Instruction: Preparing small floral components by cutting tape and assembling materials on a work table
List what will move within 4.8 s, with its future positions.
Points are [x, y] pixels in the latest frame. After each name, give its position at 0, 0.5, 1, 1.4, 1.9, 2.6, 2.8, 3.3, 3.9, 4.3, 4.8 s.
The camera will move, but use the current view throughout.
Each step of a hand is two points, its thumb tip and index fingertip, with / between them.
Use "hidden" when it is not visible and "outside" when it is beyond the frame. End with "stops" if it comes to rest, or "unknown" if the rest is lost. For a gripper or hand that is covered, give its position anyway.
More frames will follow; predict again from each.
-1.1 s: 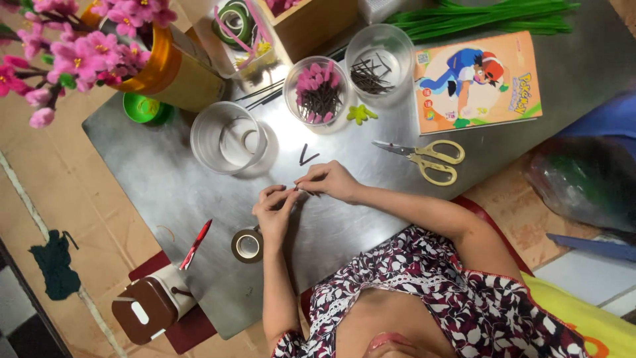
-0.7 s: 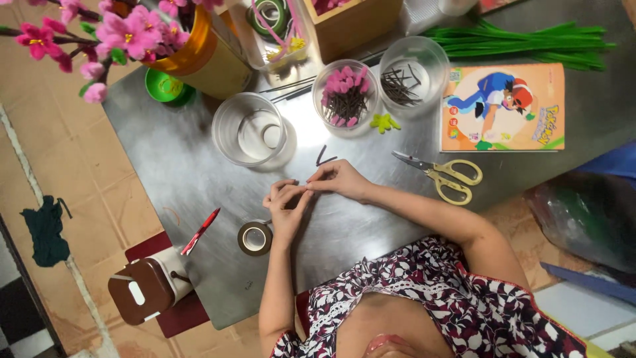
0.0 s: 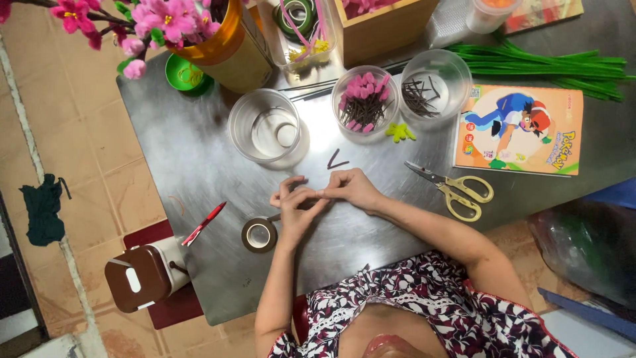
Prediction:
thin wire stem: [320, 194] [313, 188] [318, 185] [310, 184] [317, 187] [314, 184] [316, 183] [316, 187] [314, 190] [318, 191] [319, 180]
left hand: [327, 196]/[323, 194] [321, 193]/[319, 191] [322, 189]/[322, 191] [318, 190]/[317, 188] [323, 194]/[320, 194] [319, 191]/[318, 189] [316, 188]/[316, 191] [319, 191]/[319, 192] [320, 193]/[320, 196] [322, 196]/[323, 201] [321, 185]/[322, 185]
right hand: [321, 193]/[327, 194] [318, 190]/[310, 185] [319, 182]/[321, 179] [312, 189]/[307, 182] [317, 184]/[321, 180] [314, 185]/[311, 180] [315, 183]/[314, 177] [315, 183]/[321, 174] [313, 188]/[322, 186] [315, 193]/[322, 189] [315, 177]/[315, 169]

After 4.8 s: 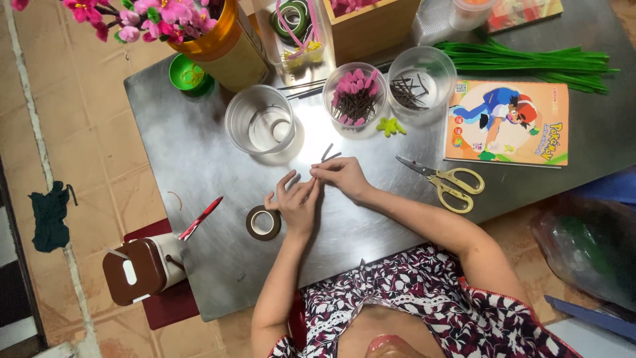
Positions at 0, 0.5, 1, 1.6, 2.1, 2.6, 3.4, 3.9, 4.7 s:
scissors with pale yellow handles: [441, 179] [441, 179] [441, 179] [441, 179] [441, 179] [440, 176] [409, 201] [367, 214] [352, 213]
thin wire stem: [315, 174] [319, 175] [315, 172] [317, 173] [321, 170] [305, 172] [302, 171] [314, 172] [327, 179]
left hand: [317, 179]/[317, 178] [322, 179]/[322, 180] [316, 179]/[316, 186] [316, 181]/[316, 184] [314, 181]/[316, 178] [304, 180]/[308, 177] [307, 174]/[309, 174] [314, 181]/[290, 157] [316, 193]/[287, 157]
right hand: [311, 172]/[311, 164] [315, 170]/[326, 168] [313, 167]/[311, 165] [314, 174]/[312, 169] [341, 196]/[337, 171] [451, 193]/[454, 168] [413, 218]/[418, 204] [358, 220]/[373, 233] [341, 217]/[371, 232]

